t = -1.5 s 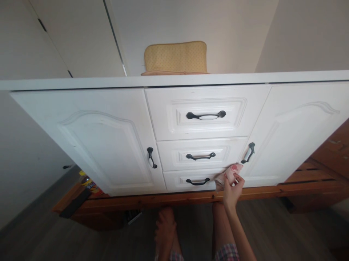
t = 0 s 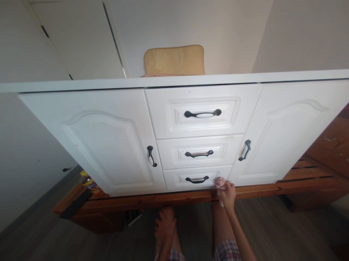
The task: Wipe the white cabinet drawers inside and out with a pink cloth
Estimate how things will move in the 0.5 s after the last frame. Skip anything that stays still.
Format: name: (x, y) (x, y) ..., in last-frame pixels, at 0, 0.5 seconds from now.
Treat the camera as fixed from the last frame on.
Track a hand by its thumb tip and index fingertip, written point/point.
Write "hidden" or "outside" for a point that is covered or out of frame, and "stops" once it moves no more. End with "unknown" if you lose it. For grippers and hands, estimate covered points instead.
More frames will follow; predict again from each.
pink cloth: (220, 186) (199, 172)
right hand: (221, 188)/(222, 185) (197, 175)/(200, 172)

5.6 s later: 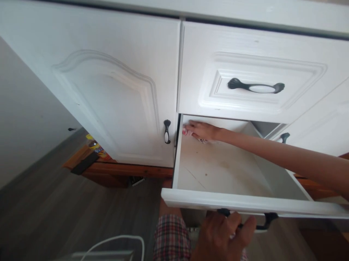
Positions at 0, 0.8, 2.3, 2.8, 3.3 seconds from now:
pink cloth: (192, 134) (203, 186) (205, 136) (220, 134) (246, 173)
white drawer with black handle: (248, 209) (249, 209) hidden (239, 204) (241, 206)
right hand: (193, 134)/(186, 131) (198, 198)/(185, 191) (213, 139)/(201, 138) (231, 142)/(215, 132) (262, 183)/(237, 172)

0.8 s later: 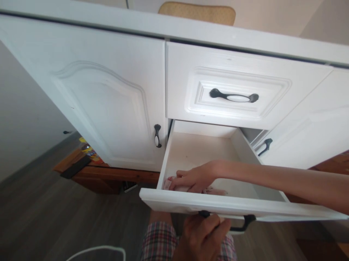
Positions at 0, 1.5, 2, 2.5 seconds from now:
pink cloth: (188, 188) (196, 141) (211, 139) (233, 177)
right hand: (182, 201)/(171, 194) (203, 144)/(192, 142) (221, 146)/(206, 137) (247, 186)/(224, 176)

